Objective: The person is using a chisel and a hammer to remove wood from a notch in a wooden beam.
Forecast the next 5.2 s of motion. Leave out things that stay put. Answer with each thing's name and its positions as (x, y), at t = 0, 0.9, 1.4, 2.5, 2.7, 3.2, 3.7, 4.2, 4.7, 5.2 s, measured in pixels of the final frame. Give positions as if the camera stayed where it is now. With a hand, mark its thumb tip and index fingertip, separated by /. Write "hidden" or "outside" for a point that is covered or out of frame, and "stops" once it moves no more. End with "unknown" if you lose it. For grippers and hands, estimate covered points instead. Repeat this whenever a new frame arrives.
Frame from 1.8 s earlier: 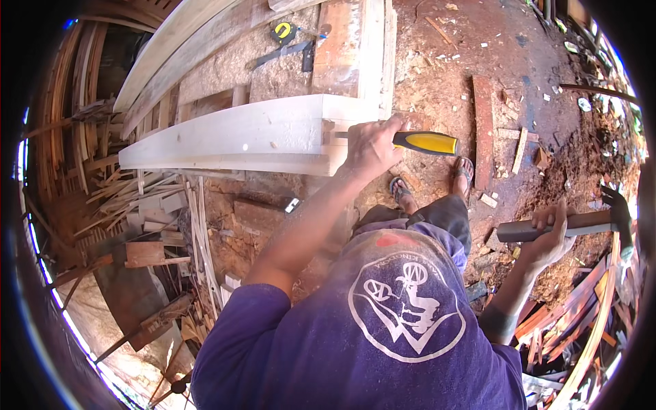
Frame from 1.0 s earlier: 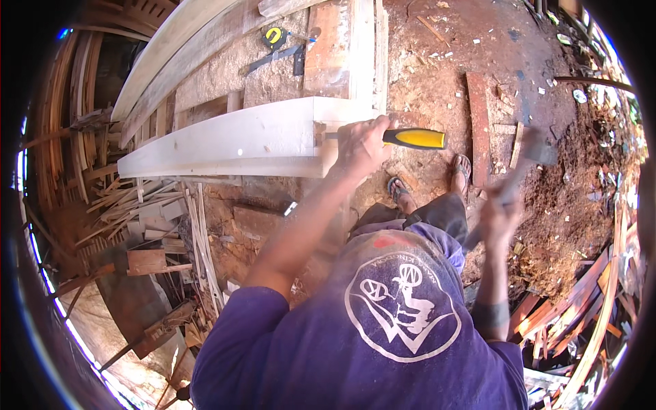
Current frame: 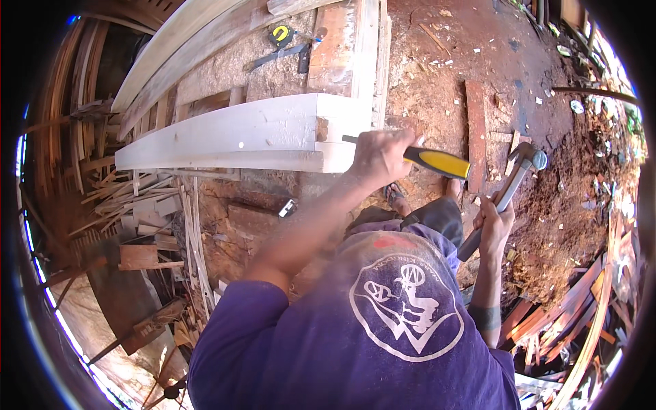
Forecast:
yellow and black chisel: (412, 155) (390, 140) (382, 144) (281, 116) (300, 124) (292, 128) (295, 129) (300, 116) (276, 113) (289, 111)
claw hammer with orange and gray handle: (503, 200) (451, 184) (461, 185) (484, 176) (467, 143) outside outside (431, 19) (452, 35) (396, 50)
left hand: (407, 144)/(409, 139) (393, 139)/(392, 132) (385, 135)/(377, 135) (302, 97)/(297, 121) (319, 106)/(311, 130) (312, 110)/(306, 132) (313, 112)/(306, 135) (320, 102)/(314, 121) (288, 89)/(288, 116) (298, 88)/(298, 113)
right hand: (484, 197)/(491, 199) (445, 202)/(448, 202) (449, 198)/(454, 178) (464, 179)/(470, 181) (459, 153)/(467, 155) (375, 39)/(382, 14) unknown

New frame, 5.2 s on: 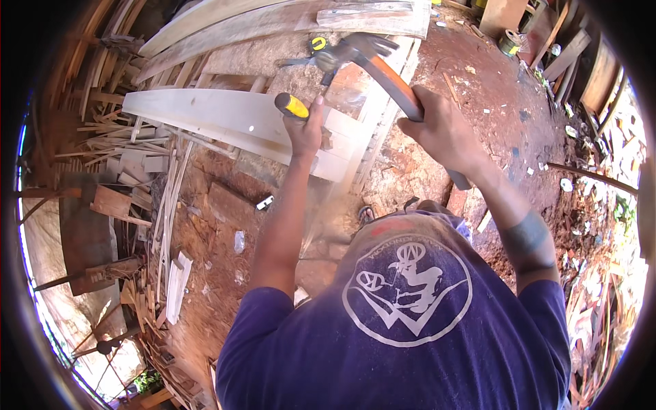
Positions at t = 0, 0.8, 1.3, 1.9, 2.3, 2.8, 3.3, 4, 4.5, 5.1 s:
yellow and black chisel: (303, 115) (298, 123) (304, 123) (287, 146) (301, 125) (313, 116) (313, 114) (303, 168) (300, 126) (304, 118)
claw hammer with orange and gray handle: (402, 94) (283, 24) (342, 103) (445, 88) (405, 94) (352, 79) (354, 100) (439, 88) (411, 83) (354, 99)
left hand: (318, 99)/(311, 118) (311, 109)/(310, 122) (317, 107)/(314, 111) (298, 125)/(303, 140) (315, 109)/(311, 127) (331, 108)/(321, 123) (330, 101)/(323, 120) (322, 143)/(320, 154) (314, 109)/(308, 130) (322, 108)/(314, 127)
right hand: (410, 119)/(413, 110) (333, 56)/(327, 29) (377, 115)/(370, 99) (444, 107)/(446, 99) (421, 120)/(421, 113) (385, 106)/(383, 90) (385, 116)/(386, 99) (444, 110)/(443, 100) (413, 102)/(417, 92) (383, 108)/(375, 95)

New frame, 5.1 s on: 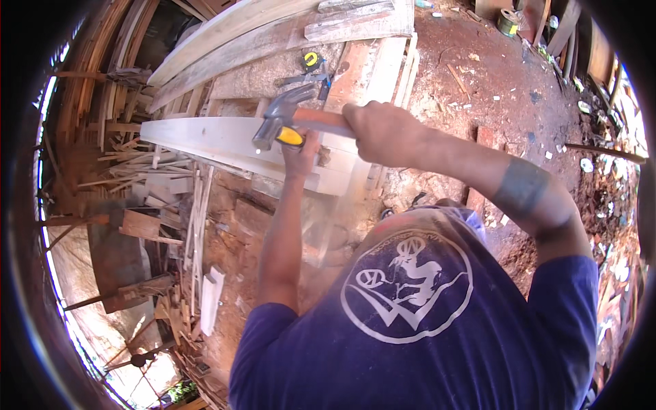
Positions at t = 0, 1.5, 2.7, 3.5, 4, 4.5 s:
yellow and black chisel: (300, 140) (301, 145) (290, 182) (299, 155) (303, 159) (286, 178)
claw hammer with orange and gray handle: (331, 123) (375, 36) (421, 88) (300, 92) (326, 137) (405, 87)
left hand: (315, 129)/(311, 147) (314, 133)/(307, 152) (298, 162)/(305, 176) (311, 141)/(309, 159) (314, 145)/(311, 163) (296, 160)/(307, 176)
right hand: (359, 127)/(351, 115) (369, 57)/(380, 47) (415, 109)/(418, 101) (331, 117)/(324, 99) (349, 138)/(342, 127) (407, 108)/(409, 95)

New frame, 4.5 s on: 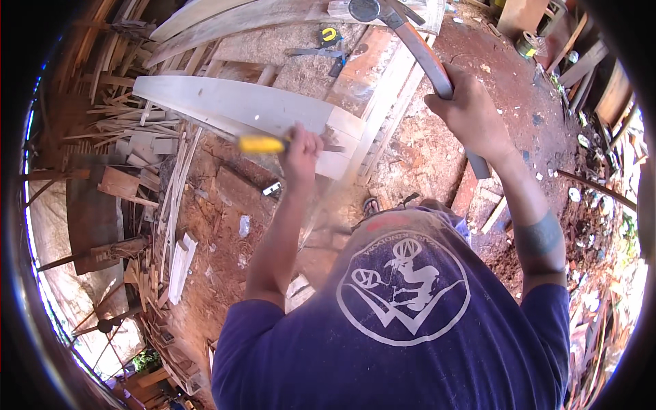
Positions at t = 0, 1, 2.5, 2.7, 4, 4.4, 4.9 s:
yellow and black chisel: (287, 146) (301, 125) (395, 161) (390, 169) (369, 173) (372, 165) (369, 174)
claw hammer with orange and gray handle: (437, 77) (327, 77) (469, 231) (460, 239) (448, 229) (463, 233) (471, 240)
left hand: (302, 129)/(310, 148) (319, 113)/(309, 133) (393, 162)/(395, 157) (388, 171)/(387, 164) (362, 179)/(374, 172) (369, 172)/(370, 166) (362, 181)/(368, 172)
right hand: (435, 97)/(437, 86) (365, 80)/(357, 59) (452, 229)/(454, 234) (443, 239)/(444, 244) (432, 228)/(435, 235) (446, 233)/(449, 236) (448, 230)/(456, 232)

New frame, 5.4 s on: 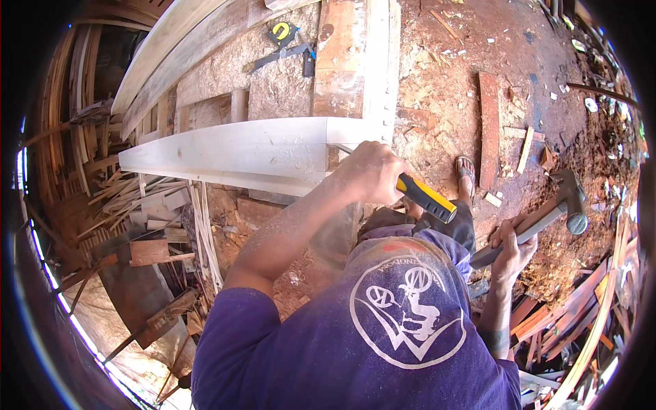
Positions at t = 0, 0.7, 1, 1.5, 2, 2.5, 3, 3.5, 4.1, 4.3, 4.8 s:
yellow and black chisel: (400, 180) (400, 180) (403, 177) (401, 174) (401, 177) (402, 171) (406, 166) (407, 158) (406, 152) (404, 152) (401, 130)
claw hammer with orange and gray handle: (533, 225) (530, 224) (526, 224) (523, 222) (524, 221) (538, 236) (532, 243) (475, 208) (531, 218) (474, 202) (530, 207)
left hand: (397, 190)/(396, 179) (393, 188)/(394, 179) (393, 188)/(401, 176) (393, 184)/(399, 174) (393, 186)/(397, 176) (395, 181)/(400, 170) (401, 175)/(401, 164) (404, 166)/(400, 159) (403, 163)/(399, 156) (403, 162)/(399, 156) (417, 135)/(412, 130)
right hand: (507, 221)/(514, 222) (504, 220)/(510, 222) (500, 223)/(506, 223) (498, 222)/(503, 223) (498, 222)/(503, 222) (507, 226)/(511, 224) (501, 228)/(503, 228) (472, 221)/(477, 218) (493, 219)/(497, 219) (464, 216)/(465, 215) (508, 211)/(513, 212)

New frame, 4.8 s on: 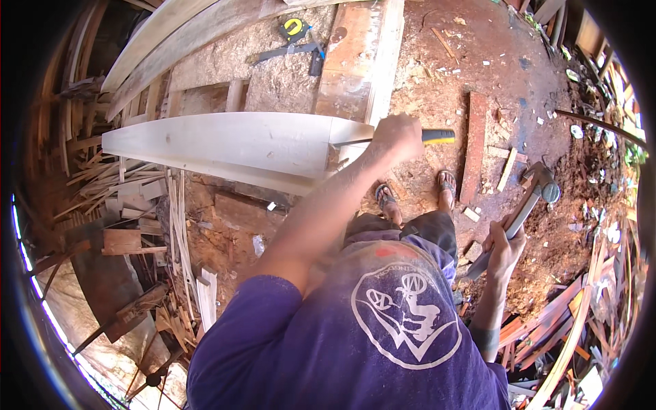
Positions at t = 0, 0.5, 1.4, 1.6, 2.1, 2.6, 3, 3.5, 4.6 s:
yellow and black chisel: (400, 138) (408, 178) (404, 176) (403, 172) (407, 167) (407, 161) (404, 160) (403, 156) (287, 176)
claw hammer with orange and gray handle: (517, 219) (514, 239) (510, 231) (510, 230) (511, 227) (513, 239) (512, 231) (473, 221) (533, 160)
left hand: (415, 145)/(410, 140) (413, 188)/(412, 180) (407, 187)/(409, 178) (407, 184)/(410, 174) (410, 177)/(412, 168) (411, 173)/(412, 164) (411, 171)/(409, 162) (412, 165)/(407, 158) (293, 147)/(295, 168)
right hand: (496, 222)/(500, 223) (495, 238)/(499, 241) (490, 233)/(494, 234) (490, 231)/(493, 233) (492, 228)/(496, 230) (487, 233)/(491, 234) (484, 229)/(485, 229) (461, 221)/(462, 223) (516, 169)/(523, 172)

